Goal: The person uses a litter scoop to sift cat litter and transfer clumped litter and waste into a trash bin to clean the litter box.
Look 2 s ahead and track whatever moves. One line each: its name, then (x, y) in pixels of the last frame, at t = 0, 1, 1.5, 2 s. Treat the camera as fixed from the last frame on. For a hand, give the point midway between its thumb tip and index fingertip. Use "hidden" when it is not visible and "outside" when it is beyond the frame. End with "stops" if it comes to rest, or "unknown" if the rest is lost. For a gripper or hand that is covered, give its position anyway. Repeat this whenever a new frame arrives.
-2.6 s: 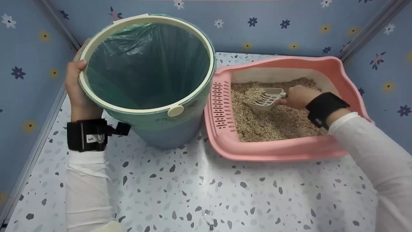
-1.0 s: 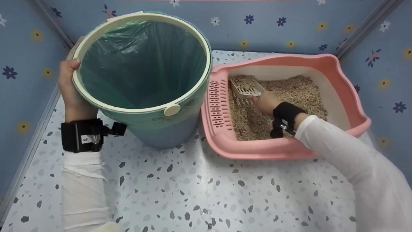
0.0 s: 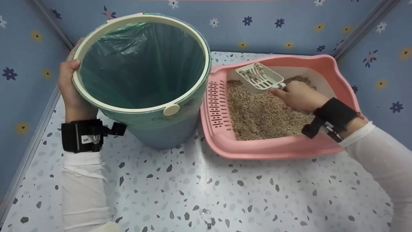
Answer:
white slotted litter scoop: (260, 77) (291, 44) (282, 54) (267, 45)
right hand: (272, 95) (296, 77) (287, 73) (281, 72)

